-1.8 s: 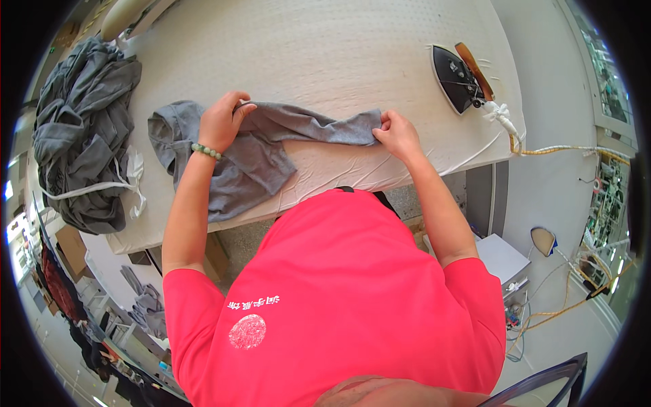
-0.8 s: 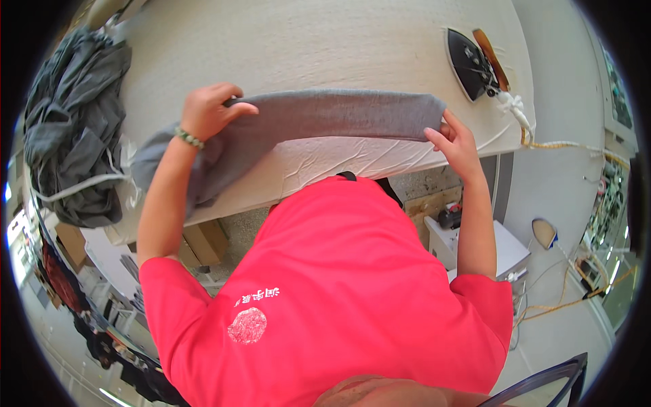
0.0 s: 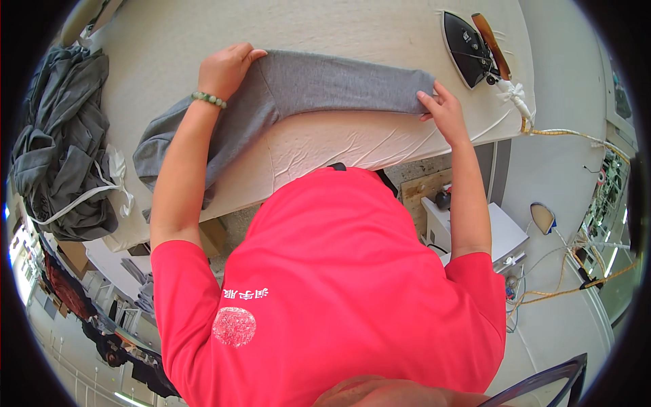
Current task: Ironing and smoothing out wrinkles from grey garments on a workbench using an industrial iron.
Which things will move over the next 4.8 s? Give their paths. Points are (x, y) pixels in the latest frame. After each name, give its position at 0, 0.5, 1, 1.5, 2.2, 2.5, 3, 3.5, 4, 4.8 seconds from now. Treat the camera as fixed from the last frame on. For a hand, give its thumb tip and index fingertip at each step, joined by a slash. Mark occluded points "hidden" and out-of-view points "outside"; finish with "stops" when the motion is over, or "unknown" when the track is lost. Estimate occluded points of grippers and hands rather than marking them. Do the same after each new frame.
grey MERCI hoodie: (249, 110) (235, 107) (227, 118) (208, 114) (234, 113) (242, 107) (242, 109) (237, 116) stops
left hand: (264, 51)/(246, 57) (292, 120)/(297, 114) (287, 121)/(292, 112) (269, 88)/(278, 72) (319, 129)/(327, 113) (359, 128)/(369, 110) (368, 137)/(376, 116) (372, 132)/(374, 109) (377, 128)/(378, 107) (401, 130)/(409, 114)
right hand: (421, 91)/(426, 78) (411, 90)/(417, 77) (407, 97)/(410, 88) (355, 99)/(362, 78) (410, 100)/(416, 92) (414, 93)/(417, 90) (407, 98)/(407, 80) (407, 94)/(400, 79) (406, 93)/(400, 77) (439, 59)/(431, 42)

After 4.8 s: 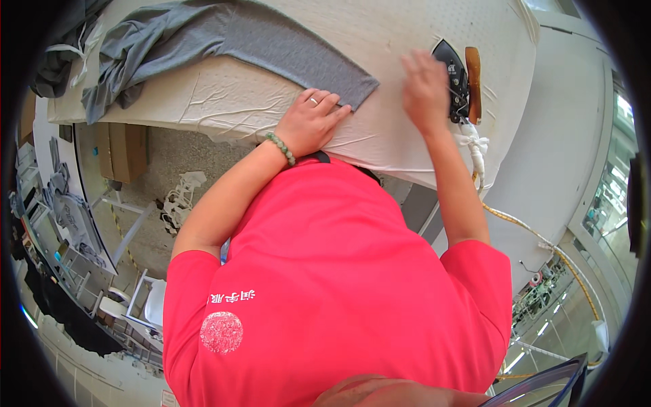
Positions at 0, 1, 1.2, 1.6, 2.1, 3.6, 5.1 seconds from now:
grey MERCI hoodie: (193, 33) (191, 40) (192, 37) (184, 38) (172, 35) (220, 21) (202, 51)
black iron with wooden handle: (458, 83) (383, 116) (367, 119) (311, 89) (254, 64) (430, 98) (430, 98)
left hand: (333, 123)/(348, 109) (333, 119)/(342, 104) (310, 101)/(317, 89) (244, 73)/(251, 61) (177, 72)/(176, 60) (79, 46)/(84, 36) (82, 105)/(78, 96)
right hand: (411, 77)/(411, 56) (390, 114)/(400, 100) (375, 121)/(387, 107) (314, 94)/(334, 83) (261, 75)/(283, 60) (476, 108)/(477, 100) (389, 56)/(384, 43)

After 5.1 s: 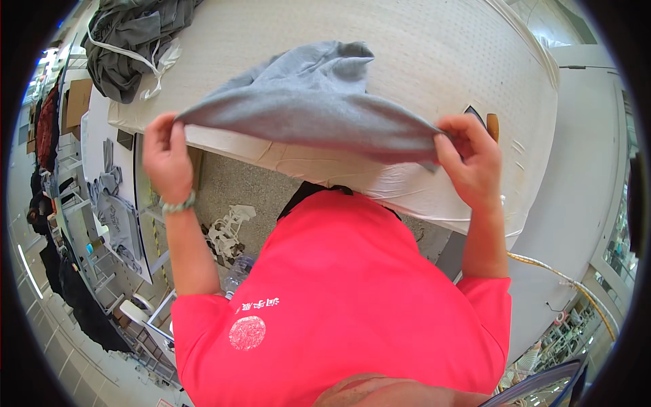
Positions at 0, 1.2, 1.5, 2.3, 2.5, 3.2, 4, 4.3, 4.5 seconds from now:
grey MERCI hoodie: (305, 110) (326, 1) (272, 11) (516, 76) (491, 68) (355, 63) (332, 67) stops
left hand: (177, 122)/(173, 113) (151, 20)/(144, 18) outside unknown
right hand: (444, 135)/(441, 125) (569, 73)/(572, 58) (524, 142)/(526, 127) (565, 212)/(555, 209) (519, 173)/(511, 177) (255, 126)/(259, 124) (402, 136)/(411, 136) (398, 131)/(407, 129) (397, 125)/(402, 125)

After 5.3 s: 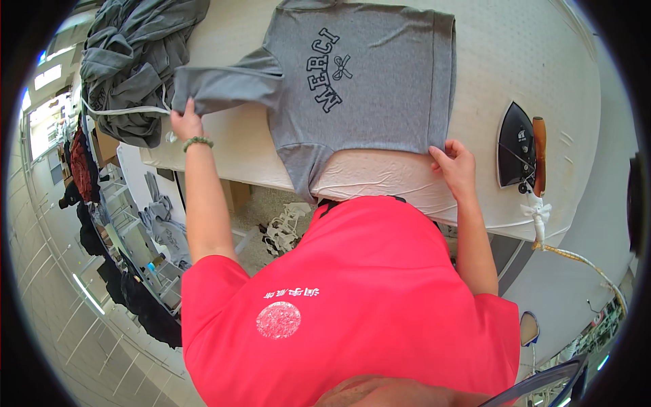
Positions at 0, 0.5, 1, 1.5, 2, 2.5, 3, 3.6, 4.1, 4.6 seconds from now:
grey MERCI hoodie: (351, 79) (361, 81) (367, 75) (366, 79) (367, 79) (364, 79) (367, 84) (365, 71) (356, 68) (355, 71)
left hand: (190, 99)/(186, 100) (416, 13)/(420, 4) (414, 10)/(414, 9) (423, 17)/(420, 11) (427, 24)/(424, 16) (428, 9)/(421, 4) (427, 12)/(424, 5) (431, 50)/(435, 28) (442, 47)/(436, 18) (439, 88)/(434, 55)
right hand: (431, 149)/(437, 146) (424, 152)/(429, 150) (444, 20)/(448, 22) (435, 23)/(441, 31) (435, 22)/(440, 29) (412, 140)/(410, 133) (424, 149)/(423, 146) (436, 22)/(435, 25) (421, 151)/(422, 147) (440, 81)/(430, 90)

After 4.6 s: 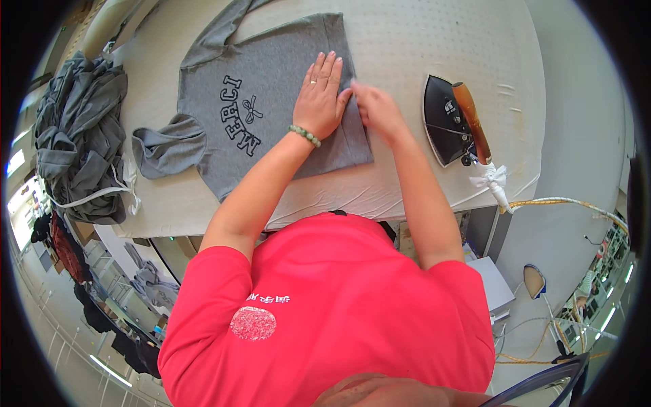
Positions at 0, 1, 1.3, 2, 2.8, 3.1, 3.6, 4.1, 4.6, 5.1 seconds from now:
left hand: (353, 92)/(339, 60) (354, 82)/(341, 51) (355, 81)/(342, 53) (362, 75)/(341, 44) (362, 157)/(362, 126) (347, 110)/(337, 79) (351, 97)/(344, 68) (354, 91)/(347, 63) (362, 125)/(355, 92) (373, 134)/(364, 96)
right hand: (353, 84)/(348, 95) (357, 160)/(368, 154) (363, 156)/(372, 149) (361, 87)/(354, 108) (331, 84)/(333, 63) (351, 75)/(361, 70) (356, 67)/(365, 65) (349, 143)/(356, 141) (364, 103)/(362, 113) (339, 36)/(346, 35)

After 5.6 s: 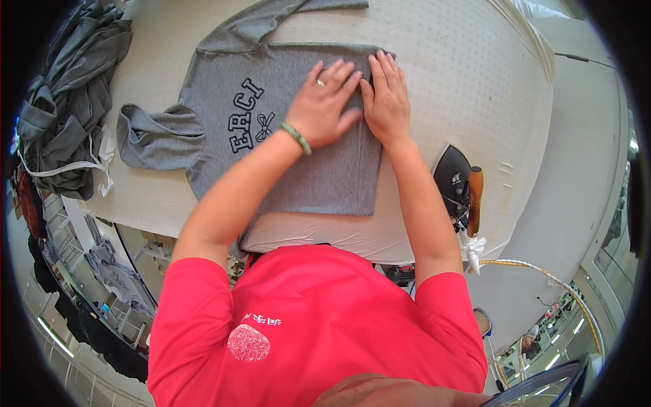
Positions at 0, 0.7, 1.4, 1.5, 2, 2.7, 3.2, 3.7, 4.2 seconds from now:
grey MERCI hoodie: (277, 124) (279, 127) (278, 125) (276, 128) (253, 168) (249, 150) (265, 140) (264, 142) (260, 146)
left hand: (356, 105)/(356, 70) (320, 130)/(331, 100) (217, 221)/(211, 215) (227, 214)/(225, 212) (218, 192)/(219, 193) (214, 197)/(211, 199) (226, 196)/(224, 195) (223, 197)/(219, 194) (225, 199)/(218, 201)
right hand: (366, 80)/(373, 57) (368, 116)/(388, 87) (325, 185)/(324, 155) (276, 186)/(263, 164) (200, 150)/(201, 145) (250, 200)/(253, 195) (270, 197)/(274, 193) (265, 202)/(269, 195) (237, 195)/(234, 184)

